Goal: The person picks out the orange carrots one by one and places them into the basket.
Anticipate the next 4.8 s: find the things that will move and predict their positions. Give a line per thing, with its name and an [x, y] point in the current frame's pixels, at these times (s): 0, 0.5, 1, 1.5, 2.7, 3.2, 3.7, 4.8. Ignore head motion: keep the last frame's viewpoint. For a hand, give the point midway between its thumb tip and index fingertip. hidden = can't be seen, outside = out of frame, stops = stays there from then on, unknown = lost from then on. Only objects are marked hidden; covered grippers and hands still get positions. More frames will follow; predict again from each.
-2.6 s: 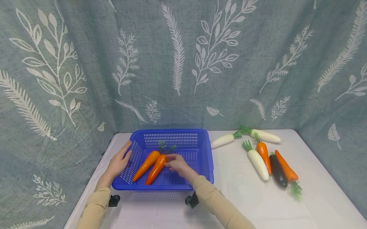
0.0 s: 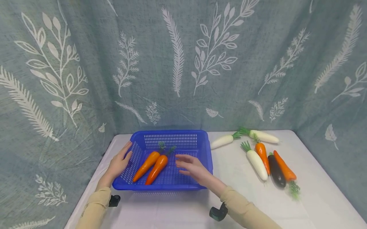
right hand: [170, 158] [180, 155] [192, 151] [205, 147] [242, 142] [253, 142] [254, 143] [248, 146]

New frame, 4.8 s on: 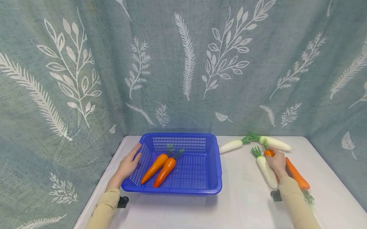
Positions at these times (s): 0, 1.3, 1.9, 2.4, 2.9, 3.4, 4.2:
white radish with green leaves: [267, 171] [254, 172] stops

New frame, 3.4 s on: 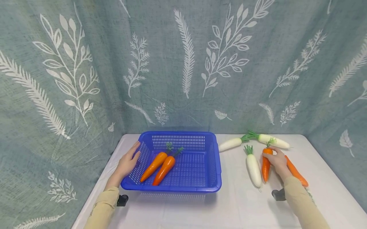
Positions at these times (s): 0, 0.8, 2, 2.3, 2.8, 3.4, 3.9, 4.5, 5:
orange carrot with green top: [266, 163] [267, 161] [252, 157] [249, 156] [244, 155] [236, 153] [226, 154] [215, 154] [205, 156]
right hand: [258, 150] [260, 149] [248, 145] [245, 143] [239, 141] [233, 140] [225, 141] [214, 140] [204, 143]

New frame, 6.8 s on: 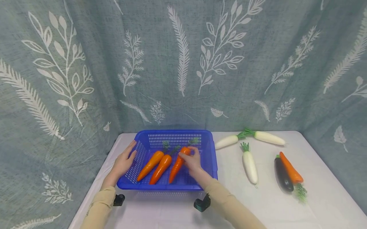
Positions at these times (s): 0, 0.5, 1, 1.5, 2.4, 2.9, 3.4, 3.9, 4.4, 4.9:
orange carrot with green top: [179, 163] [175, 166] [175, 168] [173, 169] stops
right hand: [176, 150] [172, 152] [172, 155] [170, 156] [169, 157] [168, 157] [169, 157] [173, 154] [172, 153] [177, 150]

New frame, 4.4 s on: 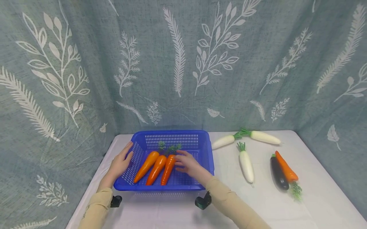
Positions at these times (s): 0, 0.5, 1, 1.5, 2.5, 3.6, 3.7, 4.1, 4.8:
right hand: [169, 153] [174, 150] [185, 147] [202, 143] [233, 140] [268, 142] [270, 142] [276, 147] [272, 160]

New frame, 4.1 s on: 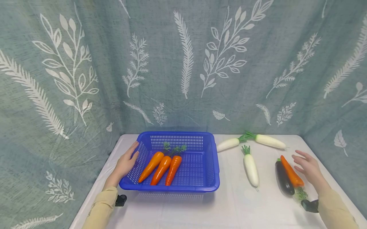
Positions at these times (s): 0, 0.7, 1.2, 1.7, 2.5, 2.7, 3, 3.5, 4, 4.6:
orange carrot with green top: [292, 173] [292, 173] [292, 173] [292, 173] [291, 173] [292, 174] [294, 173] [296, 168] [292, 163] [287, 161]
right hand: [281, 151] [277, 164] [276, 167] [276, 167] [275, 167] [276, 167] [278, 165] [280, 161] [279, 155] [273, 154]

